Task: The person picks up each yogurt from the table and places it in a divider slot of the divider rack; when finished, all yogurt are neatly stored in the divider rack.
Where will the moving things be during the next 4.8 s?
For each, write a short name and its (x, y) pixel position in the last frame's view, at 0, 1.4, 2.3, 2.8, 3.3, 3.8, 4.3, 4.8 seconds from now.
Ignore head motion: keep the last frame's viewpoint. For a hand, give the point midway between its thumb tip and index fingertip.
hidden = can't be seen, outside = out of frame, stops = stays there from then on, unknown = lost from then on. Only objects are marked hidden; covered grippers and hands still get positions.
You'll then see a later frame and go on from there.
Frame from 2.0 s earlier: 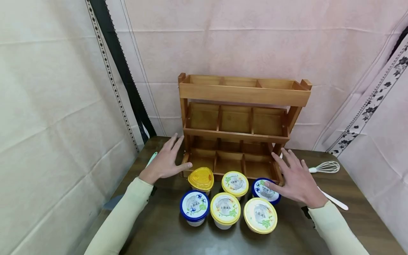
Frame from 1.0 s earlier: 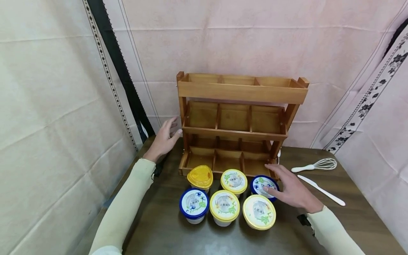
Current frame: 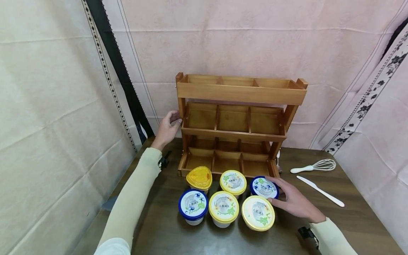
yogurt cup with blue-rimmed lid: (264, 190) (270, 175) (261, 161) (259, 163) stops
right hand: (264, 188) (272, 171) (264, 158) (261, 161) (262, 161) (265, 159) (262, 163) (259, 180)

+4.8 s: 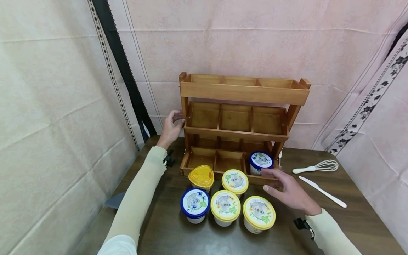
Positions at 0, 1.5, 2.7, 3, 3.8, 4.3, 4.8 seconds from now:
yogurt cup with yellow-rimmed lid: (259, 215) (259, 214) (261, 173) (258, 164) (243, 154) (234, 155) (228, 157)
right hand: (261, 179) (259, 212) (263, 171) (258, 161) (245, 153) (235, 153) (229, 155)

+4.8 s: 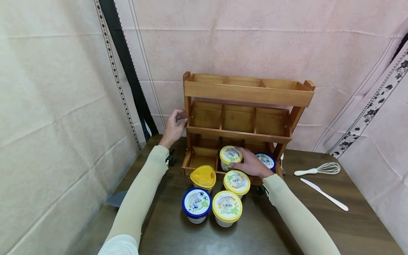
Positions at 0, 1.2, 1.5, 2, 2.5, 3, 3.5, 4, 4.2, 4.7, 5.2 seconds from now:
yogurt cup with yellow-rimmed lid: (237, 183) (237, 183) (237, 183) (237, 183) (237, 183) (237, 183) (238, 184) (241, 178) (240, 174) (238, 166) (231, 157)
right hand: (231, 155) (236, 154) (237, 159) (241, 170) (239, 177) (240, 182) (241, 183) (244, 175) (244, 173) (242, 166) (235, 157)

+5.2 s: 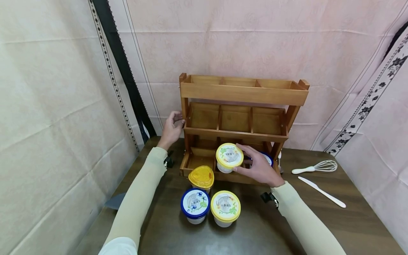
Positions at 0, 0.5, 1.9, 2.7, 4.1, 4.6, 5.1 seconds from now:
yogurt cup with yellow-rimmed lid: (229, 157) (219, 152) (200, 153) (197, 157) stops
right hand: (233, 157) (223, 151) (204, 151) (200, 154) (208, 152) (219, 159) (226, 174)

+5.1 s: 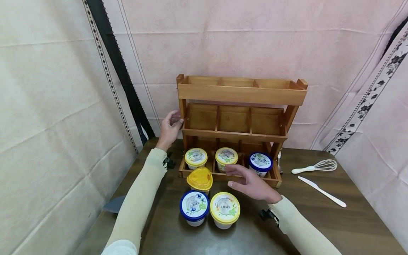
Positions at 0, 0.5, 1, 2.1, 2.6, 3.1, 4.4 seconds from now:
yogurt cup with yellow-rimmed lid: (224, 210) (224, 210) (225, 211) (231, 190) (239, 167) (248, 142) (268, 120)
right hand: (225, 176) (227, 192) (227, 204) (234, 185) (243, 164) (252, 140) (272, 117)

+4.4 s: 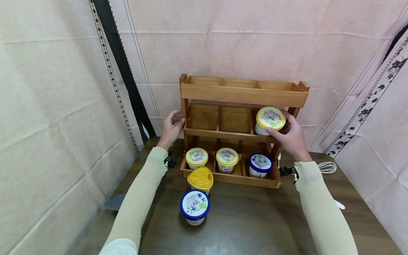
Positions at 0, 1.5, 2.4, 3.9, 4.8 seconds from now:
right hand: (273, 118) (278, 133) (244, 155) (207, 176) (200, 182)

